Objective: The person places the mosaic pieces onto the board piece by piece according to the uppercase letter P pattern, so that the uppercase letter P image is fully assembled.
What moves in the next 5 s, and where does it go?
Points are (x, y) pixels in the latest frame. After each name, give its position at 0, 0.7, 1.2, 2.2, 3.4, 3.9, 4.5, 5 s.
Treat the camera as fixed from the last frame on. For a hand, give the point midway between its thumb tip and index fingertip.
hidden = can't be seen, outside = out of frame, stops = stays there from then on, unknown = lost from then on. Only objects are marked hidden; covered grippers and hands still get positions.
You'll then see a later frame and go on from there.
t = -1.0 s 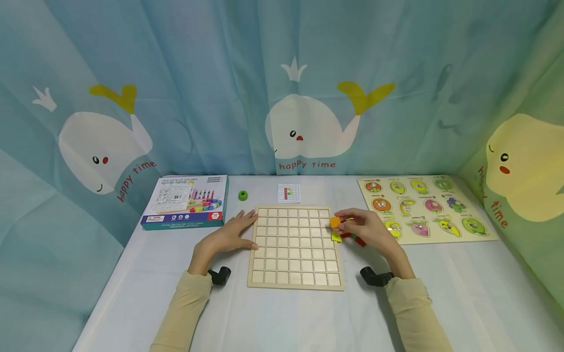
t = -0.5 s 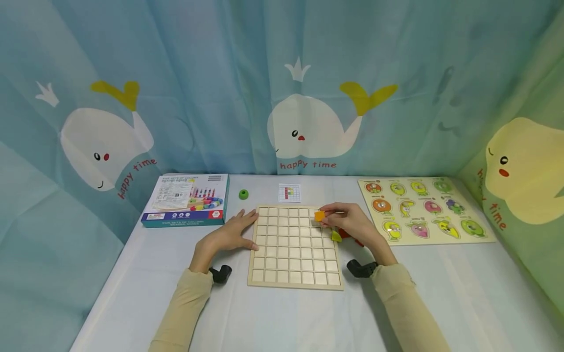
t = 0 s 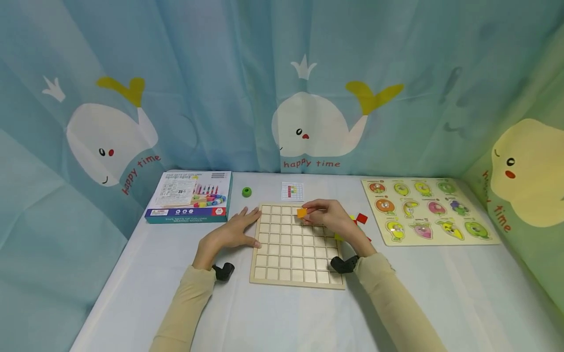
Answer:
right hand: (316, 213) (310, 217) (309, 219) (323, 221) (362, 223) (356, 220) stops

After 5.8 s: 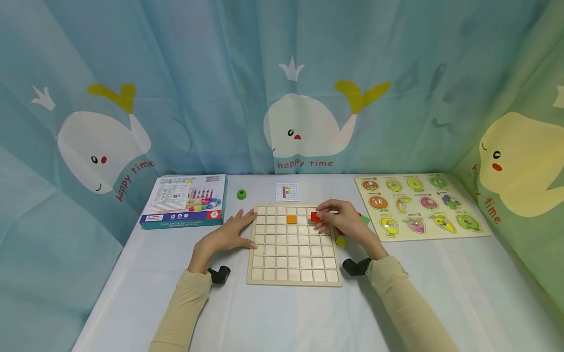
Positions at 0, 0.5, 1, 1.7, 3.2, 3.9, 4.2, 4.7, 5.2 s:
red square tile: (316, 217) (302, 216) (291, 215) (282, 218) stops
right hand: (328, 213) (316, 215) (305, 215) (294, 218) (329, 218) (354, 228) (355, 230) (355, 230) (355, 225)

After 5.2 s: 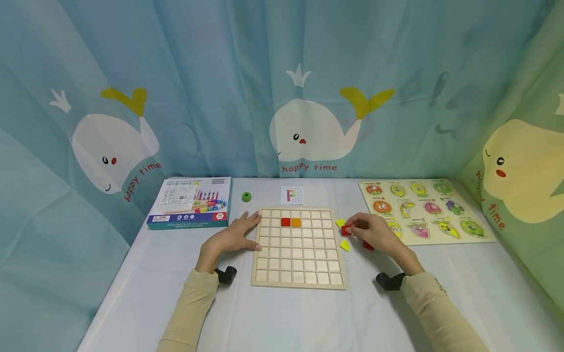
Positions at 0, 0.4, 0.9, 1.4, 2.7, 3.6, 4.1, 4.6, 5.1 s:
red square tile: (345, 231) (336, 226) (317, 224) (302, 225) (285, 231) stops
right hand: (359, 229) (348, 224) (330, 223) (315, 224) (298, 232) (316, 225) (340, 214) (362, 222) (369, 234)

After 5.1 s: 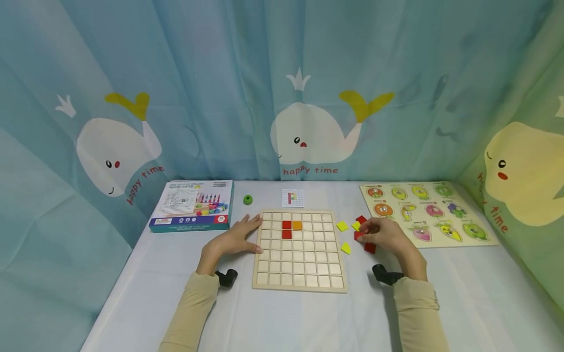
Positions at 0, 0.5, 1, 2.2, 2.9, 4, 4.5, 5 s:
red square tile: (360, 236) (358, 236) (356, 233) (310, 223) (291, 241) (287, 245) stops
right hand: (370, 237) (370, 237) (370, 234) (323, 223) (303, 241) (306, 240) (330, 225) (359, 216)

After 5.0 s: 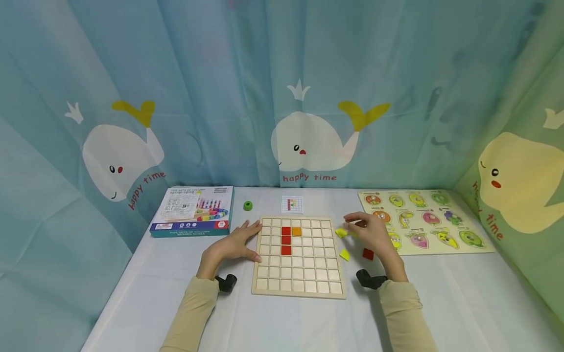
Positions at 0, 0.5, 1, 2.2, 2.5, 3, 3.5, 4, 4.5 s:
red square tile: (359, 226) (359, 226) (358, 227) (355, 226) (348, 224) (335, 227) (317, 235) (305, 242) (299, 250)
right hand: (357, 221) (369, 222) (370, 228) (366, 228) (362, 224) (347, 226) (330, 234) (319, 240) (312, 250)

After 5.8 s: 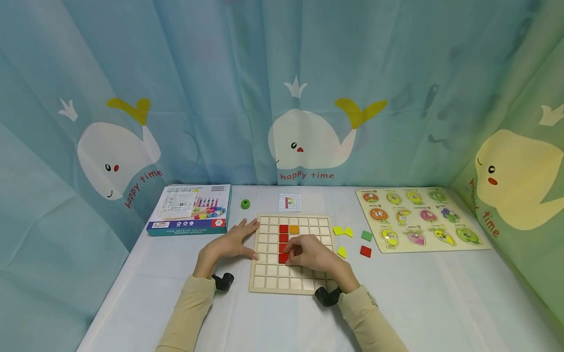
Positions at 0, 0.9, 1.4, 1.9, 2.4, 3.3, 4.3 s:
red square tile: (366, 251) (366, 251) (366, 251) (366, 252) (365, 251) (346, 252) (312, 257)
right hand: (296, 260) (327, 248) (361, 249) (378, 250) (377, 253) (360, 253) (326, 257)

